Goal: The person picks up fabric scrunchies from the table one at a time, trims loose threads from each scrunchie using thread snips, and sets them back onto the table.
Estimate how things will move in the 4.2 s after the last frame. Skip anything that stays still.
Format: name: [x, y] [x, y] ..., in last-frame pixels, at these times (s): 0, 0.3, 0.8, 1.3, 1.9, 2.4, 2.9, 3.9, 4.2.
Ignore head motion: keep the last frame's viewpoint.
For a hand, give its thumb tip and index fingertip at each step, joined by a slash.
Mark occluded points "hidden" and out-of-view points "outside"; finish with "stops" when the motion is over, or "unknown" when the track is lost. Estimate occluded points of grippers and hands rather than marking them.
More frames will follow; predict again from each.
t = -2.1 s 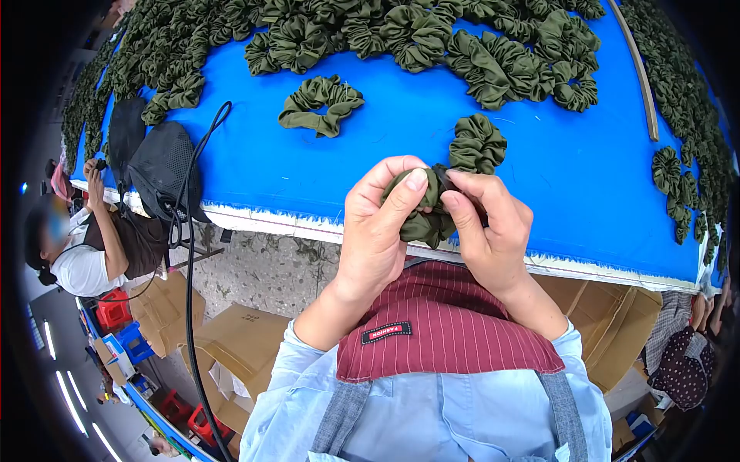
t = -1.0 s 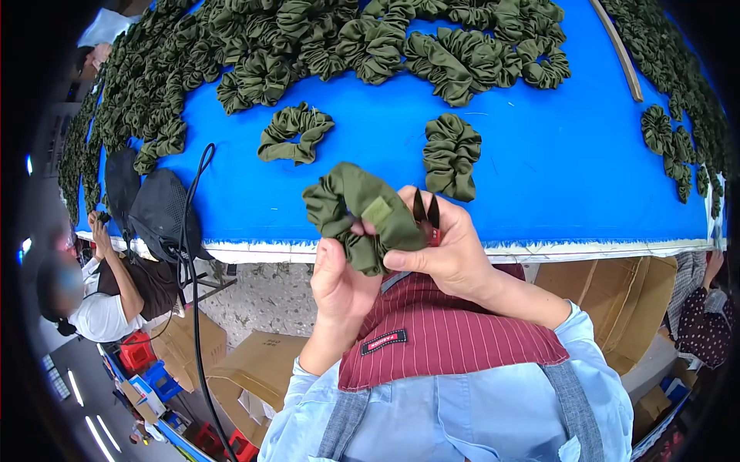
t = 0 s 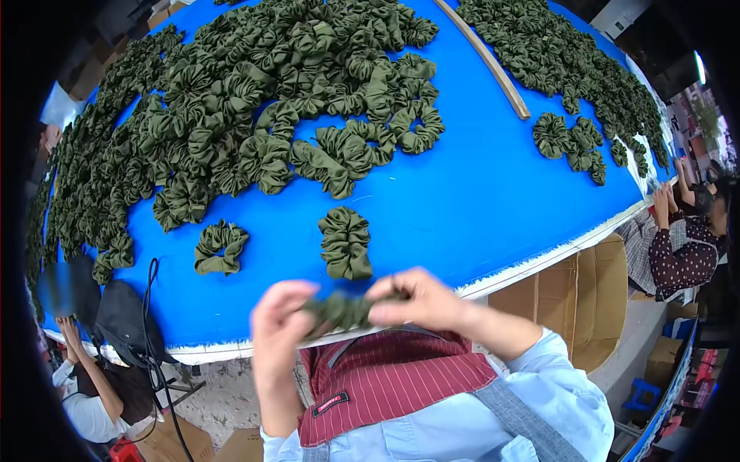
red-handled thread snips: [538, 158] [576, 128] [364, 256] [358, 258] [360, 272] [315, 274] [316, 275] [345, 260] [349, 274]
olive green scrunchie: [346, 244] [349, 244] [312, 271] [310, 294] [313, 289] [310, 291] [311, 288] [325, 292] [313, 289]
left hand: [295, 308]/[288, 292] [338, 240]/[330, 219] [306, 282]/[281, 261] [298, 296]/[287, 274] [292, 284]/[288, 272] [293, 285]/[291, 271] [299, 286]/[296, 273] [296, 279]/[299, 269] [278, 273]/[283, 265]
right hand: [381, 316]/[374, 307] [561, 102]/[552, 100] [334, 273]/[332, 248] [325, 284]/[323, 260] [347, 270]/[337, 234] [325, 286]/[314, 263] [323, 283]/[311, 262] [328, 282]/[320, 265] [337, 279]/[327, 260]

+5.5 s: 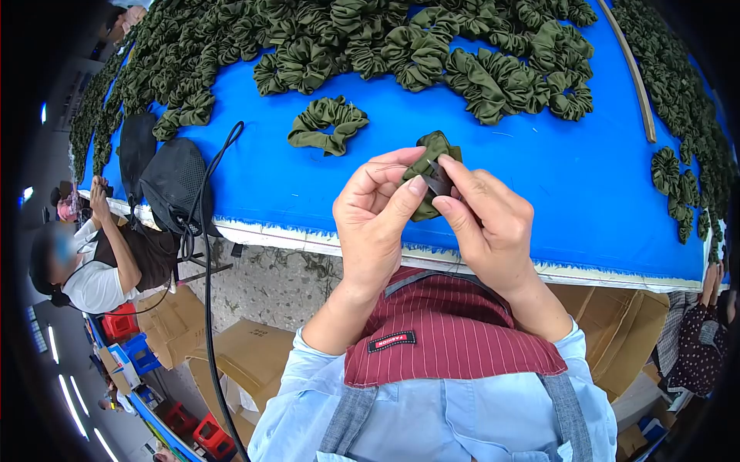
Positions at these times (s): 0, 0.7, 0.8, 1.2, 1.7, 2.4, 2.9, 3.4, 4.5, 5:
red-handled thread snips: [442, 181] [441, 180] [457, 175] [502, 178] [485, 184] [454, 192] [475, 196] [489, 208] [626, 168] [538, 167]
olive green scrunchie: [430, 173] [431, 168] [432, 168] [436, 192] [427, 182] [429, 174] [425, 199] [418, 215] [584, 152] hidden
olive green scrunchie: [327, 125] [327, 125] [327, 125] [327, 125] [327, 125] [327, 125] [327, 125] [327, 125] [335, 121] [418, 153]
left hand: [417, 187]/[411, 175] [427, 187]/[424, 172] [426, 185]/[423, 169] [428, 192]/[426, 175] [416, 193]/[419, 186] [420, 195]/[428, 193] [414, 191]/[389, 161] [348, 203]/[377, 194] [317, 155]/[325, 140] [409, 165]/[413, 152]
right hand: [441, 202]/[444, 167] [451, 195]/[447, 164] [459, 190]/[457, 159] [471, 179]/[472, 154] [459, 191]/[457, 165] [450, 209]/[453, 176] [473, 187]/[476, 154] [460, 233]/[460, 200] [611, 159]/[608, 151] [505, 152]/[507, 131]

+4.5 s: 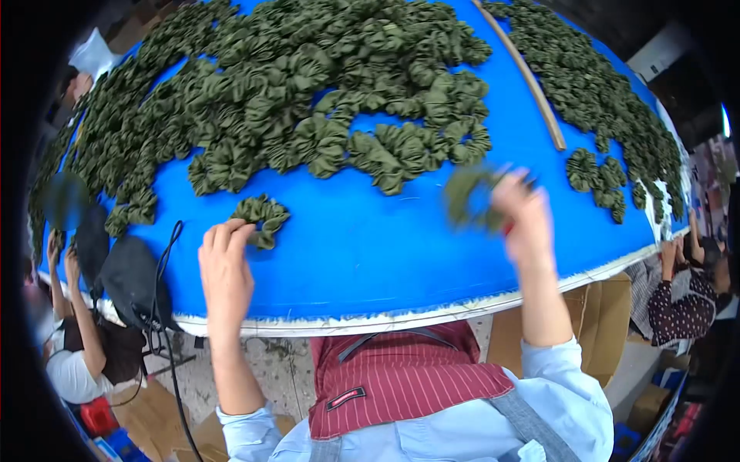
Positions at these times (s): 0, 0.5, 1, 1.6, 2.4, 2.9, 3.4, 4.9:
red-handled thread snips: [520, 196] [431, 228] [432, 222] [427, 228] [352, 264] [353, 250] [353, 261] [417, 239]
olive green scrunchie: [260, 221] [328, 242] [363, 253] [359, 255] [346, 281] [336, 276] [340, 274] [363, 264]
left hand: [250, 254]/[254, 240] [322, 255]/[324, 242] [345, 269]/[331, 246] [325, 259]/[319, 250] [316, 258]/[311, 253] [337, 269]/[329, 260] [331, 271]/[330, 261] [272, 255]/[267, 236]
right hand: [503, 195]/[500, 188] [399, 224]/[398, 205] [400, 224]/[400, 214] [401, 229]/[400, 223] [356, 280]/[350, 257] [357, 266]/[351, 249] [356, 273]/[351, 250] [391, 250]/[391, 232]

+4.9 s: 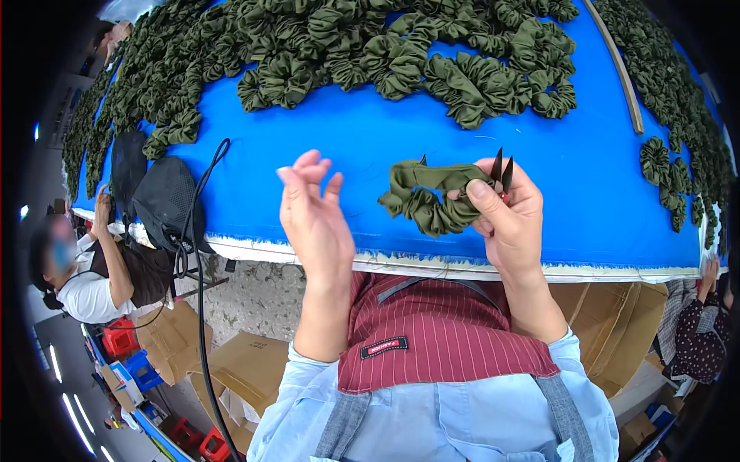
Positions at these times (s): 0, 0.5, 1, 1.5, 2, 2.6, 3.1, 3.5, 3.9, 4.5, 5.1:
red-handled thread snips: [501, 179] [511, 171] [461, 199] [452, 198] [518, 191] [457, 214] hidden hidden hidden [506, 98] [568, 103]
olive green scrunchie: [434, 196] [447, 210] [434, 210] [432, 216] [436, 212] [408, 205] [428, 255] [434, 226] hidden hidden hidden
olive green scrunchie: [456, 91] [456, 91] [456, 91] [456, 91] [456, 91] [456, 91] [456, 91] [456, 91] [456, 91] [463, 91] [459, 132]
left hand: [326, 171]/[323, 150] [420, 202]/[417, 171] [412, 190]/[415, 175] [418, 194]/[423, 181] [404, 195]/[411, 180] [345, 190]/[377, 183] [424, 238]/[420, 221] [337, 167]/[362, 155] [426, 156]/[427, 139] [414, 174]/[412, 150] [443, 114]/[425, 85]
right hand: [471, 185]/[471, 166] [493, 174]/[482, 166] [459, 212]/[464, 177] [452, 209]/[454, 179] [495, 184]/[497, 155] [436, 222]/[439, 189] [425, 265]/[426, 238] [505, 247]/[499, 239] [635, 78]/[633, 78] [488, 101]/[495, 92] [533, 105]/[532, 93]

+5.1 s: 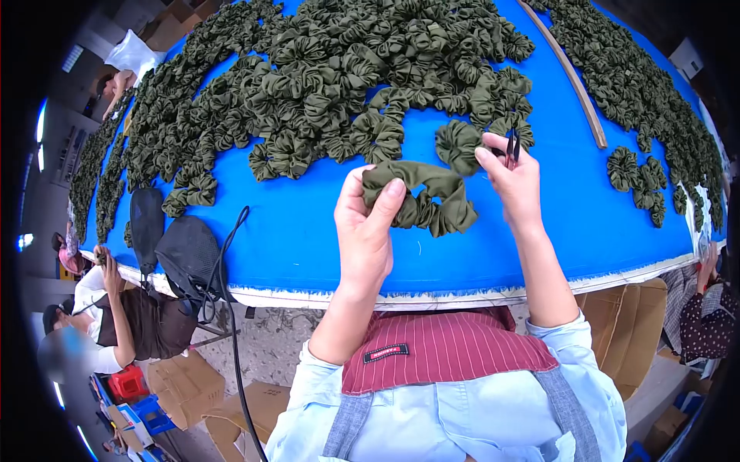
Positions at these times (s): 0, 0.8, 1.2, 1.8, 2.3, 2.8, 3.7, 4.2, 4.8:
red-handled thread snips: [511, 151] [548, 190] [485, 193] [478, 199] [488, 217] [512, 198] [460, 198] [459, 195] [504, 189]
olive green scrunchie: [421, 198] [454, 206] [444, 212] [444, 219] [440, 204] [452, 214] [438, 223] [440, 229] [445, 219]
left hand: [405, 190]/[392, 169] [438, 190]/[433, 169] [441, 198]/[435, 175] [450, 204]/[444, 182] [456, 213]/[439, 183] [412, 185]/[414, 163] [418, 194]/[435, 185] [416, 197]/[440, 187] [409, 188]/[428, 179]
right hand: [481, 161]/[481, 150] [508, 201]/[516, 167] [469, 216]/[481, 175] [471, 215]/[481, 185] [471, 219]/[475, 186] [490, 215]/[481, 184] [458, 215]/[465, 182] [465, 211]/[466, 183] [489, 204]/[493, 177]

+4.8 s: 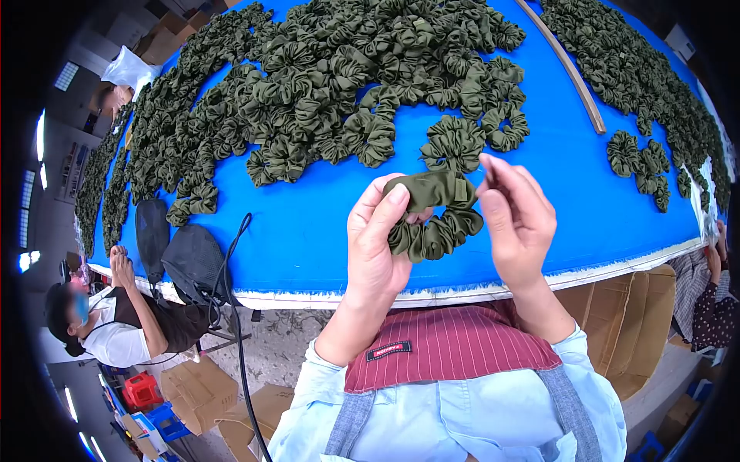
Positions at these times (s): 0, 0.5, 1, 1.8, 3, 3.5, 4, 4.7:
red-handled thread snips: [490, 179] [443, 194] [511, 167] [472, 215] [628, 124] [499, 190] [497, 194] [451, 191]
olive green scrunchie: [432, 214] [424, 224] [425, 211] [415, 211] hidden hidden hidden hidden
olive green scrunchie: [453, 144] [453, 144] [453, 144] [453, 144] [465, 143] [433, 172] [428, 215] [425, 216]
left hand: [391, 185]/[410, 175] [407, 194]/[413, 185] [391, 193]/[399, 177] [384, 217]/[407, 197] [458, 149]/[458, 125] [394, 193]/[380, 165] [421, 198]/[418, 185] [430, 201]/[429, 193]
right hand: [476, 196]/[478, 168] [444, 209]/[447, 183] [474, 194]/[479, 163] [438, 251]/[441, 197] [610, 107]/[606, 110] [454, 197]/[456, 173] [453, 208]/[452, 179] [459, 210]/[456, 180]

